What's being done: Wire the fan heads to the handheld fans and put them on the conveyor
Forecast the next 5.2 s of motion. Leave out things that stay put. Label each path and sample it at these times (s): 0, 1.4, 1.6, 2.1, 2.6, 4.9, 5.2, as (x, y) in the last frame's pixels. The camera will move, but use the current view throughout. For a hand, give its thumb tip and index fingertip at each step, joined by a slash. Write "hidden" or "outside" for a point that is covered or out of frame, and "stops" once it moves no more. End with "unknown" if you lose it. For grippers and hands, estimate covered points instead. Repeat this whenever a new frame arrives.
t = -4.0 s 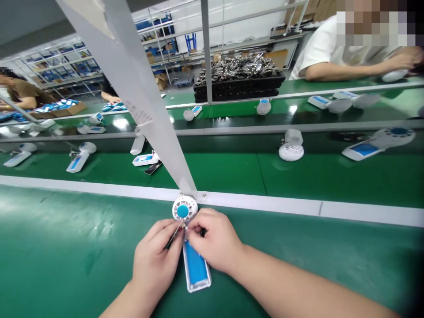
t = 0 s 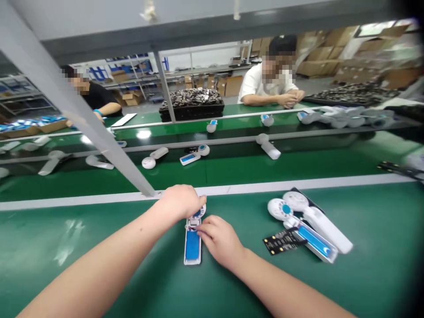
white handheld fan with blue battery: (194, 233) (194, 219) (196, 219) (197, 219) (191, 222) (170, 156) (170, 156)
white handheld fan with blue battery: (195, 155) (195, 155) (195, 155) (195, 155) (195, 155) (191, 151) (218, 200)
white handheld fan with blue battery: hidden hidden hidden (312, 145) (312, 145) (254, 183) (274, 182)
left hand: (206, 196)/(192, 202) (181, 236)/(186, 225) (183, 236)/(188, 225) (182, 237)/(188, 223) (187, 233)/(196, 217) (196, 150)/(192, 150) (209, 204)/(207, 193)
right hand: (200, 232)/(194, 229) (187, 229)/(188, 236) (190, 230)/(191, 237) (190, 228)/(191, 236) (197, 225)/(194, 232) (230, 208)/(230, 194) (260, 210)/(254, 197)

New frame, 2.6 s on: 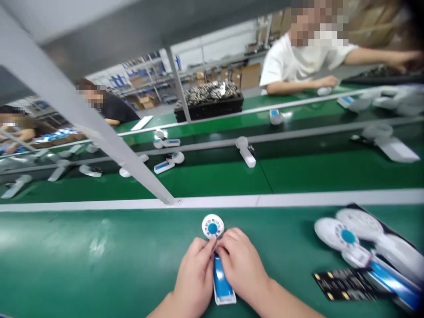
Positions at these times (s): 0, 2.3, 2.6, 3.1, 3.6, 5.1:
white handheld fan with blue battery: (219, 260) (188, 168) stops
white handheld fan with blue battery: (168, 163) (208, 156) (246, 216) (279, 238) (281, 236) (376, 230)
white handheld fan with blue battery: (391, 143) (290, 194) (319, 194) (327, 194) stops
left hand: (209, 255)/(220, 235) (215, 154)/(210, 153) (234, 218)/(230, 204) (260, 236)/(251, 224) (257, 233)/(251, 212) (263, 235)/(271, 228)
right hand: (221, 245)/(218, 254) (260, 224)/(258, 205) (301, 230)/(291, 212) (278, 233)/(280, 228) (276, 225)/(270, 225) (276, 232)/(275, 237)

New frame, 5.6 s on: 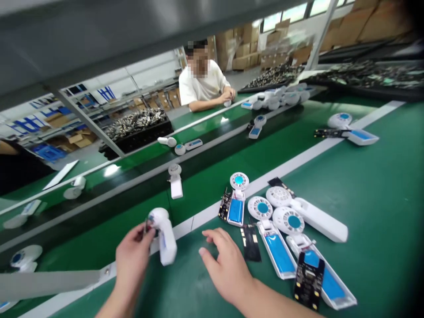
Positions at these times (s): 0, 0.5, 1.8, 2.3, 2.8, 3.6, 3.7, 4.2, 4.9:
white handheld fan with blue battery: (163, 234) (79, 246) stops
white handheld fan with blue battery: (176, 180) (166, 181) (200, 262) (195, 266) (195, 271) (201, 272) stops
left hand: (153, 227)/(151, 223) (175, 183)/(172, 180) (192, 251)/(209, 246) (181, 270)/(183, 257) (192, 261)/(190, 254) (195, 263)/(200, 251) (196, 264)/(201, 252) (197, 266)/(201, 251) (196, 270)/(200, 252)
right hand: (205, 251)/(200, 237) (209, 252)/(201, 246) (209, 246)/(202, 246) (200, 258)/(192, 261) (205, 259)/(193, 258) (204, 262)/(202, 267) (205, 260)/(203, 267) stops

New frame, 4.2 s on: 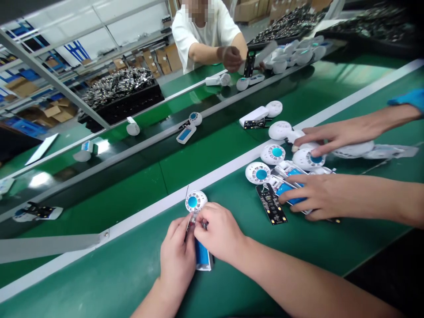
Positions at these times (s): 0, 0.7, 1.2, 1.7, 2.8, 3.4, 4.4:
white handheld fan with blue battery: (199, 230) (199, 228) (199, 225) (101, 162) (45, 195) stops
white handheld fan with blue battery: (189, 127) (189, 127) (189, 127) (189, 127) (196, 217) (203, 218) (208, 229)
left hand: (192, 227)/(196, 214) (191, 230)/(195, 215) (193, 231)/(198, 218) (134, 157)/(127, 150) (174, 208)/(185, 199) (195, 235)/(186, 209) (194, 229)/(199, 216)
right hand: (202, 223)/(201, 228) (201, 221)/(201, 228) (198, 220)/(197, 228) (202, 209)/(196, 205) (207, 214)/(202, 218) (207, 212)/(204, 217) (205, 222)/(205, 227)

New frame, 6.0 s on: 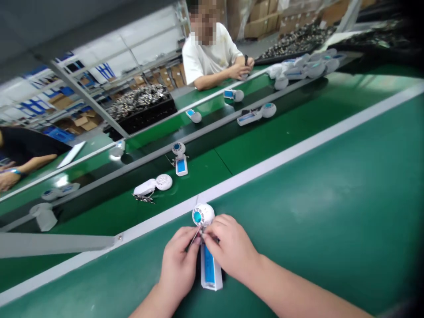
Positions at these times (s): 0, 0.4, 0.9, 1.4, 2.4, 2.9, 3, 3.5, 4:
white handheld fan with blue battery: (207, 245) (117, 182) (174, 137) stops
white handheld fan with blue battery: (152, 186) (152, 186) (168, 215) (198, 236) (203, 232) (203, 233) (203, 235) (201, 239) (204, 247)
left hand: (197, 236)/(203, 226) (137, 189)/(126, 176) (168, 206)/(170, 205) (176, 224)/(178, 222) (197, 238)/(195, 218) (197, 228)/(196, 230) (199, 228)/(197, 235) (194, 237)/(192, 222) (198, 243)/(200, 238)
right hand: (210, 232)/(209, 237) (209, 231)/(203, 228) (210, 223)/(204, 222) (206, 246)/(210, 256) (207, 216)/(205, 218) (203, 228)/(197, 230) (204, 231)/(199, 233) (205, 237)/(202, 241) (207, 241)/(206, 247)

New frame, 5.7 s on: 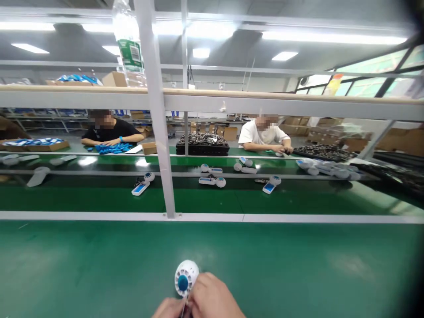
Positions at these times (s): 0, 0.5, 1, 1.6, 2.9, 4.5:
white handheld fan with blue battery: (186, 293) (142, 194) (133, 182) stops
white handheld fan with blue battery: (142, 184) (142, 184) (125, 209) (149, 266) (138, 267) (107, 182)
right hand: (194, 305)/(189, 304) (195, 213)/(194, 215) (181, 226)/(177, 229) (147, 239)/(140, 243) (146, 236)/(146, 242) (151, 231)/(145, 228)

